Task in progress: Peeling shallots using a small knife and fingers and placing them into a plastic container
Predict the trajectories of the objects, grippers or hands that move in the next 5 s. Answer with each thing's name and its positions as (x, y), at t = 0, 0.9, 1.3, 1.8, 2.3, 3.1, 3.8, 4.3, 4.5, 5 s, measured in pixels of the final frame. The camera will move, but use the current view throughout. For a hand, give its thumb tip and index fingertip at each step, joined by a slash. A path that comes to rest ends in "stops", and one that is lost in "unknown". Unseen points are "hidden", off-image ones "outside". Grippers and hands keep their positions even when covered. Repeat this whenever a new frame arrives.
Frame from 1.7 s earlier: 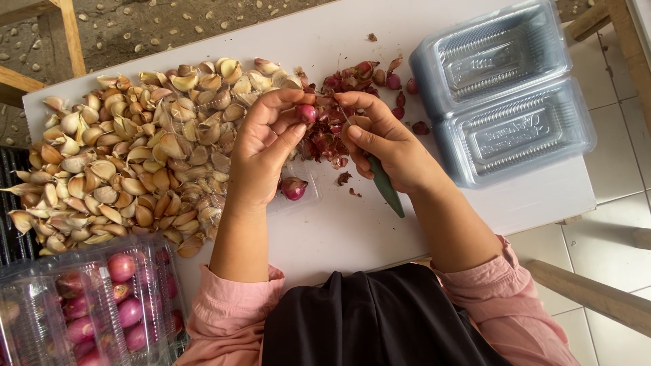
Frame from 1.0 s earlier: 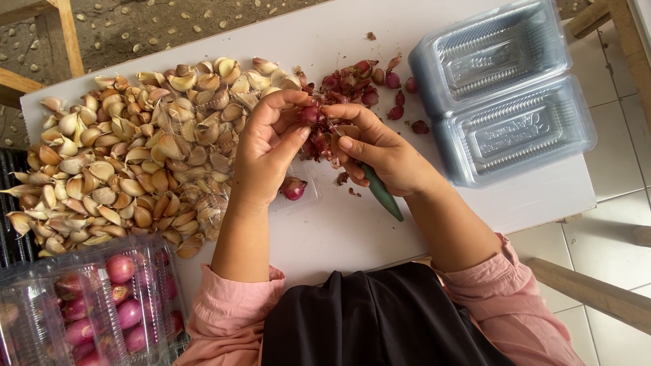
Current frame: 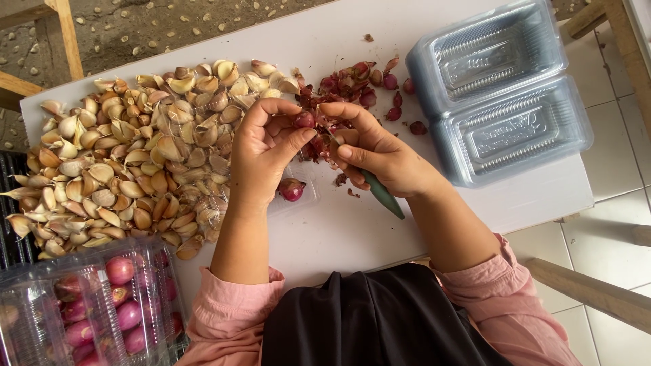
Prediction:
small green-handled knife: (366, 175) (368, 172) (377, 160) (397, 153) (407, 96) (393, 117) (377, 129) (343, 148) (356, 152) (358, 161)
small round purple shallot: (304, 121) (311, 121) (258, 158) (248, 178) (253, 189) stops
small slender red shallot: (393, 114) (393, 114) hidden hidden hidden hidden (322, 114) (297, 98) (294, 97) (297, 105)
left hand: (314, 131)/(298, 111) (308, 127)/(304, 110) (262, 165)/(259, 152) (245, 189)/(252, 172) (335, 133)/(346, 122) (338, 138)/(343, 133) (320, 120)/(321, 101) (293, 109)/(289, 89) (298, 110)/(288, 88) (306, 120)/(292, 99)
right hand: (342, 150)/(324, 108) (345, 137)/(333, 109) (349, 129)/(334, 99) (364, 116)/(365, 122) (394, 109)/(404, 100) (391, 122)/(402, 112) (340, 115)/(343, 86) (336, 137)/(317, 91) (342, 127)/(318, 86) (336, 133)/(309, 98)

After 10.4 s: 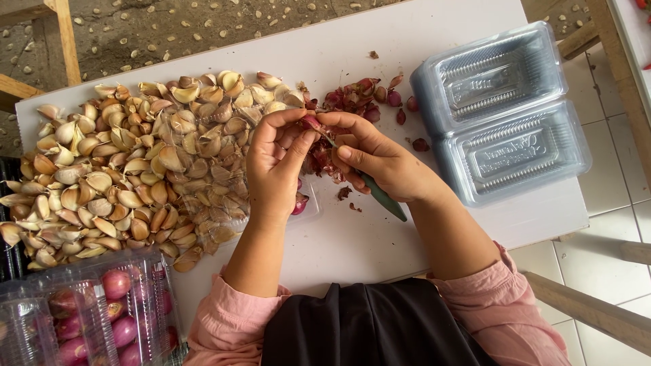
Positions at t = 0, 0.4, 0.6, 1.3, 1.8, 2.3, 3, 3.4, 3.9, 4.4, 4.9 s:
left hand: (307, 132)/(299, 113) (311, 133)/(304, 115) (309, 131)/(307, 112) (304, 129)/(308, 104) (313, 133)/(297, 109) (324, 135)/(304, 113) (308, 129)/(305, 111) stops
right hand: (342, 150)/(320, 117) (344, 144)/(324, 119) (345, 142)/(323, 119) (343, 144)/(321, 126) (342, 148)/(319, 111) (342, 142)/(323, 114) (346, 133)/(330, 108) (341, 144)/(323, 113) (336, 151)/(320, 116) stops

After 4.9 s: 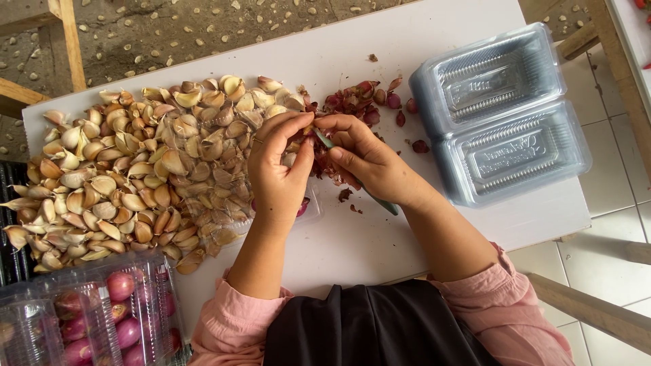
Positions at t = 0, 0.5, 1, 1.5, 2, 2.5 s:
small green-handled knife: (355, 172) (357, 171) (356, 175) (357, 175) (377, 170) (387, 157)
small slender red shallot: (307, 130) (306, 130) (312, 134) (312, 130) (276, 140) (272, 193)
left hand: (308, 137)/(309, 116) (309, 137)/(305, 118) (316, 139)/(307, 127) (310, 136)/(307, 119) (277, 145)/(274, 124) (267, 188)/(262, 172)
right hand: (336, 151)/(319, 124) (337, 147)/(320, 125) (338, 148)/(319, 121) (337, 148)/(318, 123) (356, 131)/(340, 101) (379, 109)/(371, 75)

